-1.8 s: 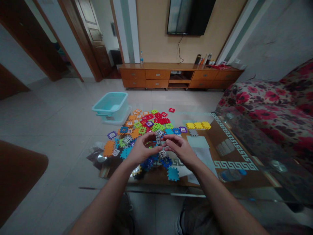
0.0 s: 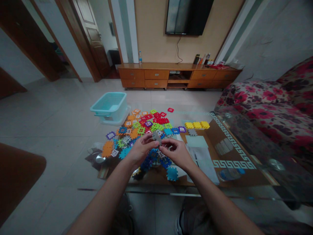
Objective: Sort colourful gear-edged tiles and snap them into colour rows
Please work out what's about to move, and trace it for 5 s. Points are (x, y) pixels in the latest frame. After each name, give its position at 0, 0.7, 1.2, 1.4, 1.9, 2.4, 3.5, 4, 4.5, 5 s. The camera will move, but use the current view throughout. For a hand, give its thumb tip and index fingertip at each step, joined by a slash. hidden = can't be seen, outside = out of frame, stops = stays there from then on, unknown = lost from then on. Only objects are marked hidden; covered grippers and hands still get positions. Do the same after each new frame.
grey gear-edged tile stack: (156, 138) (156, 137) (157, 137) (160, 137) (194, 128) (204, 132) stops
left hand: (160, 143)/(157, 136) (159, 143)/(156, 135) (160, 143)/(157, 135) (160, 143)/(157, 133) (158, 143)/(156, 135) (157, 139)/(156, 135) stops
right hand: (159, 147)/(159, 144) (159, 147)/(160, 144) (160, 147)/(161, 143) (162, 145)/(163, 141) (194, 132)/(198, 133) (202, 137)/(207, 138) (200, 136)/(205, 136) stops

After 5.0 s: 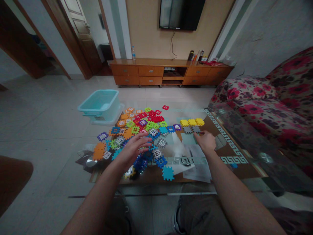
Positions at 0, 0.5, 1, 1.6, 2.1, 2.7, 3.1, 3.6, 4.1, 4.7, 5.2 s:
left hand: (150, 138)/(149, 135) (150, 138)/(149, 135) (150, 138)/(149, 135) (149, 137)/(149, 135) (149, 138)/(149, 135) (149, 137)/(149, 135) (149, 137)/(149, 135) (149, 137)/(149, 135) (149, 137)/(149, 135) (148, 137)/(149, 134) (129, 138)/(126, 131)

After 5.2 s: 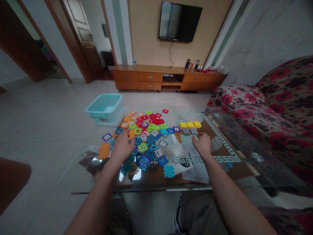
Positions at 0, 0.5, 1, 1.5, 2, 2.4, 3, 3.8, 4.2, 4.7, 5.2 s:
turquoise gear-edged tile: (169, 170) (169, 170) (168, 169) (168, 168) (170, 163) (171, 161) stops
left hand: (134, 137)/(131, 132) (139, 165)/(139, 158) (140, 166)/(141, 158) (140, 165)/(141, 158) (136, 159)/(135, 153) (137, 150)/(136, 144) (141, 153)/(142, 145) (137, 142)/(140, 135) (135, 153)/(134, 140) (134, 148)/(134, 138) (130, 148)/(131, 142)
right hand: (195, 136)/(200, 134) (169, 162)/(170, 155) (171, 182)/(169, 161) (172, 177)/(168, 165) (175, 173)/(171, 160) (176, 171)/(172, 155) (175, 170)/(172, 155) (171, 166)/(172, 156) stops

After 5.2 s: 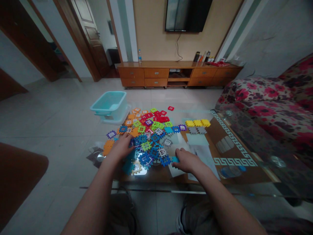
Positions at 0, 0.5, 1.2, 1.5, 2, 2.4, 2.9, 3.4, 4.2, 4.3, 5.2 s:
turquoise gear-edged tile: (131, 153) (129, 151) (132, 149) (145, 142) (156, 141) (158, 142) (159, 141) (161, 147) (170, 140) stops
left hand: (133, 146)/(134, 140) (126, 158)/(130, 144) (132, 154)/(134, 146) (150, 144)/(149, 136) (157, 145)/(157, 138) (157, 144)/(158, 141) (157, 144)/(159, 142) (158, 147)/(158, 145) (132, 153)/(133, 149) (133, 157)/(135, 151) (137, 157)/(137, 149)
right hand: (174, 164)/(176, 155) (174, 164)/(176, 156) (174, 163)/(177, 156) (167, 146)/(170, 145) (162, 143)/(162, 143) (164, 145)/(161, 143) (164, 142)/(163, 139) (166, 143)/(162, 142) (170, 139)/(174, 138) stops

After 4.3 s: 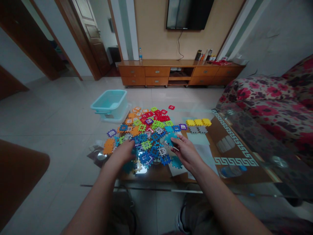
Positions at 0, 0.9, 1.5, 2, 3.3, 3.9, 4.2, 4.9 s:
turquoise gear-edged tile: (171, 139) (170, 139) (172, 138) (173, 139) (167, 148) (165, 142) (166, 140) (167, 139)
turquoise gear-edged tile: (134, 153) (138, 150) (158, 148) (164, 152) (165, 150) (164, 143) (165, 141) (166, 139)
left hand: (134, 155)/(135, 149) (137, 156)/(138, 148) (156, 143)/(161, 144) (164, 152)/(164, 148) (167, 149)/(163, 145) (168, 147)/(163, 140) (164, 141)/(164, 138) (166, 144)/(164, 140)
right hand: (171, 138)/(175, 137) (171, 138)/(174, 138) (172, 137)/(175, 135) (172, 137)/(174, 133) (167, 148)/(167, 143) (167, 150)/(164, 137) (167, 149)/(165, 135) (169, 146)/(165, 132)

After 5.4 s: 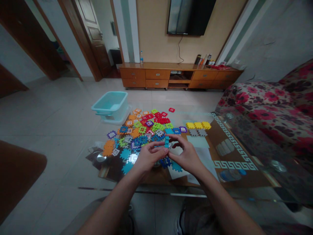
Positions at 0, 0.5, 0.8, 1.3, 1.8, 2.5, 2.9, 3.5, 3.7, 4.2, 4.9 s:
turquoise gear-edged tile: (167, 142) (167, 143) (167, 143) (167, 146) (165, 150) (164, 155) (161, 147) (158, 142) (159, 142) (159, 142) (178, 133)
turquoise gear-edged tile: (166, 142) (166, 143) (166, 143) (166, 146) (164, 150) (164, 155) (161, 147) (158, 142) (159, 142) (159, 142) (178, 133)
left hand: (167, 149)/(165, 144) (167, 149)/(164, 145) (168, 149)/(164, 146) (169, 153)/(165, 149) (165, 153)/(164, 156) (162, 152)/(161, 156) (160, 147)/(157, 152) (156, 140)/(156, 143) (157, 141)/(156, 144) (157, 141)/(157, 144) (152, 140)/(158, 141)
right hand: (169, 151)/(166, 136) (169, 152)/(166, 137) (169, 153)/(166, 137) (170, 154)/(165, 141) (167, 155)/(163, 144) (164, 160)/(159, 148) (161, 158)/(160, 140) (161, 150)/(164, 145) (161, 150)/(164, 145) (162, 150)/(164, 145) (179, 139)/(183, 137)

